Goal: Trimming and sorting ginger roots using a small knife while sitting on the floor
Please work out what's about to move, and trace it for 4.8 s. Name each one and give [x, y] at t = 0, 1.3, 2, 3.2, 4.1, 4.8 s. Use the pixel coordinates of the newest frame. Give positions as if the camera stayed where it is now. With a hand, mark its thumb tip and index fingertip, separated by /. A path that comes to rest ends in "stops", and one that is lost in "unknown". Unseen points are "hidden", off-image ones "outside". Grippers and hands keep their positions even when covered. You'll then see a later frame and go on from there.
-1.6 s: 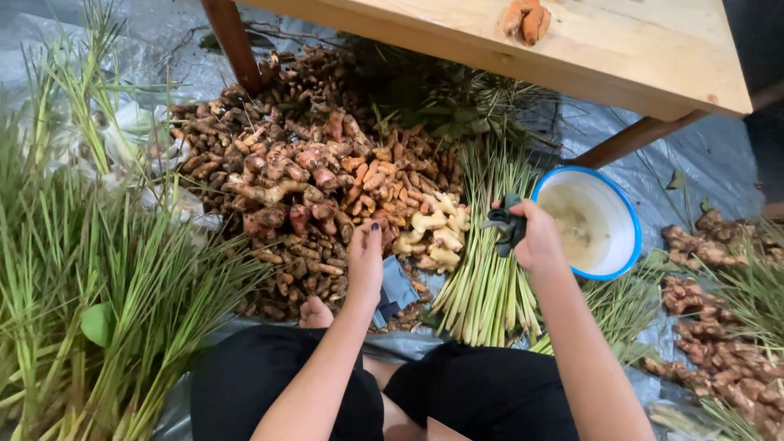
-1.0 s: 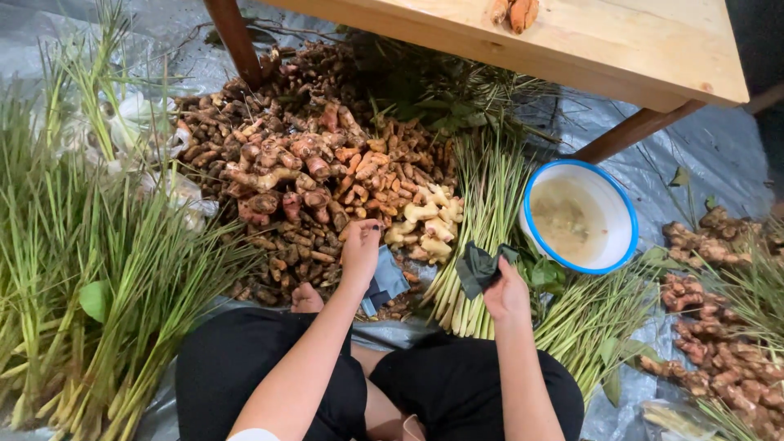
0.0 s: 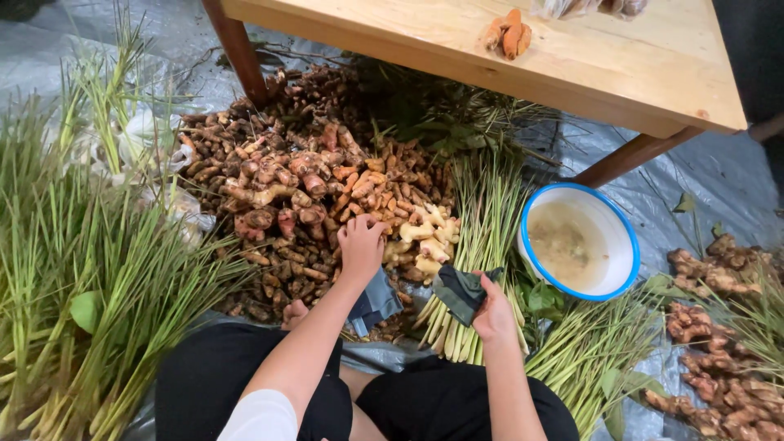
dark green-black cloth: [459, 292] [467, 274] [470, 286] [441, 297] [413, 309] [420, 315]
orange turmeric root: hidden [455, 279] [443, 278] hidden [405, 312] [404, 316]
left hand: [382, 231]/[380, 229] [433, 251]/[428, 252] [435, 249]/[455, 256] [430, 280]/[441, 260] [399, 323]/[405, 295] [391, 304]/[399, 320]
right hand: [481, 275]/[474, 272] [464, 275]/[461, 269] [495, 270]/[479, 270] [435, 305]/[429, 306] [420, 298]/[409, 300] [422, 312]/[405, 317]

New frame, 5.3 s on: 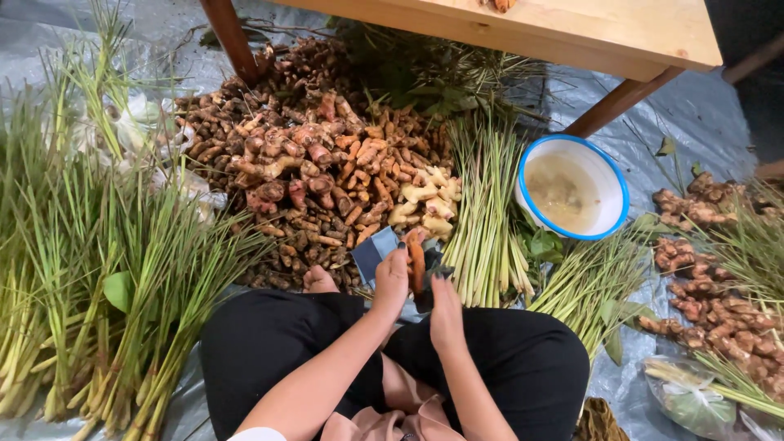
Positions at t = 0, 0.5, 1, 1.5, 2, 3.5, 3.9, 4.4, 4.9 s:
dark green-black cloth: [431, 277] [415, 303] [429, 267] [444, 227] [462, 225] [437, 247] stops
orange turmeric root: [416, 263] [424, 266] [432, 251] [418, 226] [421, 230] [422, 226] [424, 226] [417, 228] [415, 234]
left hand: [403, 248]/[411, 263] [417, 245]/[425, 259] [422, 235]/[431, 231] [428, 235]/[423, 222] [417, 224]/[431, 220] [422, 225]/[418, 239] [422, 228]/[417, 242] [413, 221]/[417, 239] [436, 232]/[436, 224]
right hand: [440, 294]/[435, 277] [430, 266]/[418, 281] [422, 246]/[424, 243] [447, 227]/[439, 223] [487, 228]/[474, 225] [439, 251]/[433, 235] [432, 248]/[428, 237] [445, 240]/[447, 238] [428, 244]/[434, 240]

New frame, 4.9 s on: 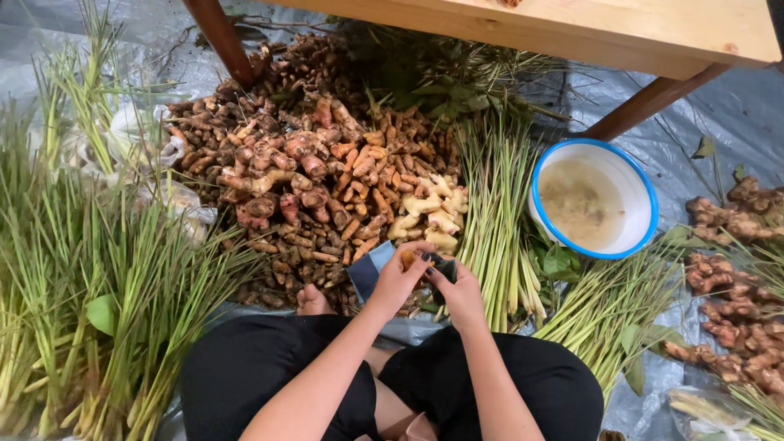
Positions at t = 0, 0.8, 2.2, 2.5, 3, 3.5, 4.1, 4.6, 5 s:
dark green-black cloth: [441, 272] [441, 268] [447, 266] [448, 267] [454, 268] [424, 281] [423, 293] [420, 287] [433, 274]
orange turmeric root: [409, 260] [406, 264] [410, 278] [411, 279] [408, 275] [402, 268] [412, 267] [408, 267] [406, 274]
left hand: [432, 259]/[433, 248] [421, 255]/[426, 256] [407, 245]/[422, 251] [410, 247]/[426, 253] [408, 245]/[421, 251] [413, 246]/[418, 249] [411, 249]/[428, 257] [403, 246]/[416, 255] [389, 244]/[401, 254]
right hand: [426, 267]/[433, 262] [425, 259]/[428, 264] [439, 257]/[446, 251] [434, 259]/[447, 253] [459, 247]/[460, 255] [441, 282]/[427, 264] [417, 274]/[422, 272] [416, 276]/[421, 279] [438, 269]/[435, 267]

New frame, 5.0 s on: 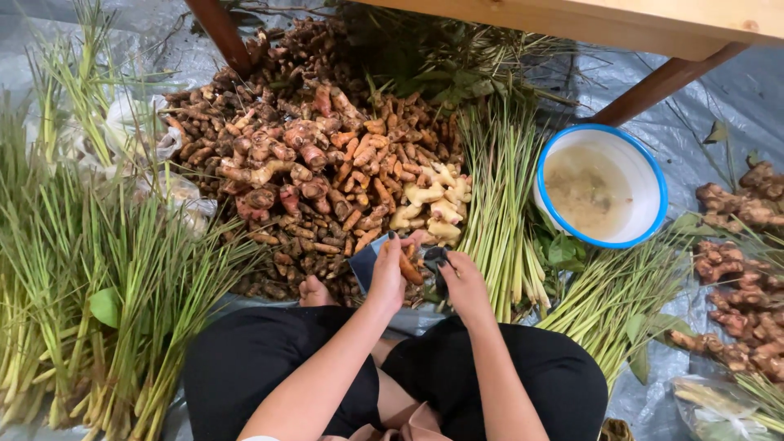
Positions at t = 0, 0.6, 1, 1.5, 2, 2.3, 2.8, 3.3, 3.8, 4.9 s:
dark green-black cloth: [436, 266] [439, 273] [441, 273] [448, 265] [421, 275] [418, 278] [414, 273] [419, 267] [432, 273] [415, 279]
left hand: [391, 235]/[404, 245] [421, 240]/[422, 252] [428, 256]/[417, 256] [401, 237]/[407, 240] [401, 245]/[412, 230] [402, 245]/[409, 228] [402, 247]/[408, 229] [405, 242]/[411, 225] [393, 251]/[416, 222] [404, 255]/[421, 237]
right hand: [442, 260]/[439, 258] [454, 265]/[449, 251] [454, 253]/[449, 246] [455, 258]/[457, 257] [436, 282]/[428, 270] [418, 278]/[415, 270] [413, 278]/[412, 274] [420, 268]/[418, 266] [441, 269]/[442, 256] [406, 290]/[412, 281]

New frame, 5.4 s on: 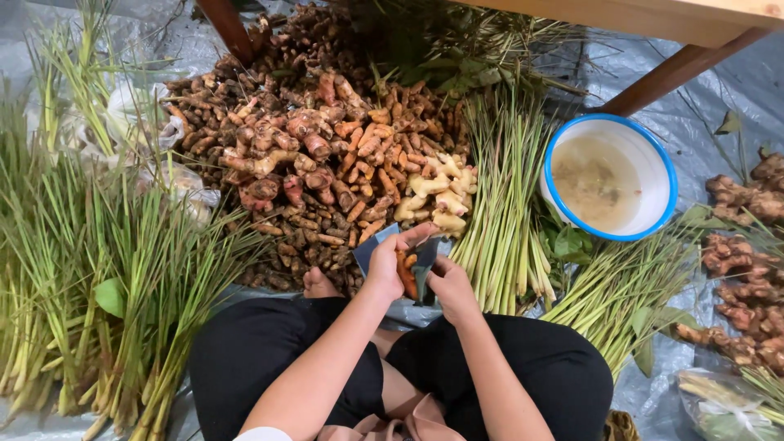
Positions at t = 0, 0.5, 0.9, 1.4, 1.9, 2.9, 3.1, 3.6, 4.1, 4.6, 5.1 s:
dark green-black cloth: [425, 266] [418, 275] [421, 275] [440, 268] [433, 276] [434, 256] [434, 256] [468, 257] [420, 281] stops
orange turmeric root: [405, 271] [411, 265] [416, 269] [419, 274] [415, 269] [409, 260] [406, 254] [410, 250] [408, 245] [408, 249] [411, 252]
left hand: [410, 241]/[431, 222] [410, 255]/[431, 226] [416, 262]/[441, 239] [420, 261]/[446, 234] [424, 261]/[452, 236] [418, 232]/[432, 240] [409, 242]/[421, 243] [402, 230]/[425, 223] [388, 233]/[402, 240] [397, 228]/[413, 236] [405, 229]/[411, 237]
right hand: [415, 265]/[417, 256] [410, 277]/[412, 266] [417, 268]/[417, 267] [443, 260]/[438, 259] [420, 263]/[426, 268] [430, 265]/[432, 259] [432, 263]/[433, 256] [483, 246]/[480, 258] [420, 268]/[421, 259] stops

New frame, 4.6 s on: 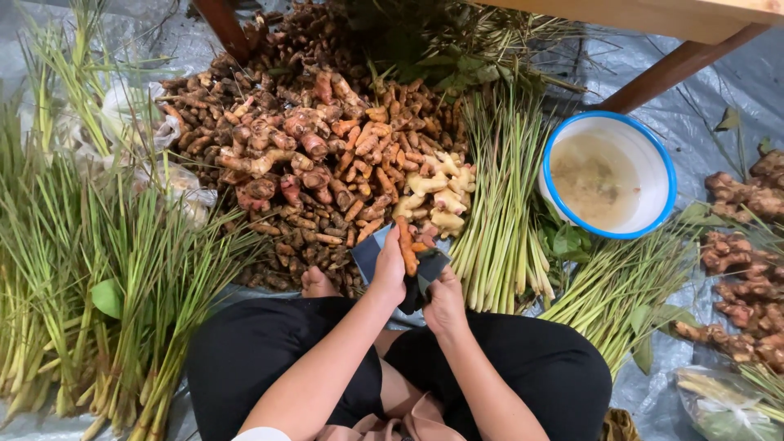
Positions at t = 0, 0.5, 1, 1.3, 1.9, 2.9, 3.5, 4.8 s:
dark green-black cloth: [423, 279] [421, 280] [418, 278] [417, 279] [424, 278] [427, 273] [418, 277] [456, 263]
orange turmeric root: [408, 246] [411, 249] [406, 256] [407, 251] [411, 251] [413, 244] [409, 242] [444, 229]
left hand: [396, 225]/[412, 233] [405, 226]/[411, 234] [413, 223]/[418, 240] [405, 229]/[409, 241] [404, 219]/[414, 240] [410, 218]/[416, 236] [401, 215]/[410, 237] [425, 232]/[428, 217]
right hand: [416, 261]/[421, 251] [417, 263]/[421, 257] [424, 274]/[432, 290] [423, 273]/[430, 289] [429, 252]/[427, 256] [425, 266]/[430, 254] [413, 272]/[413, 267] [451, 250]/[460, 244]

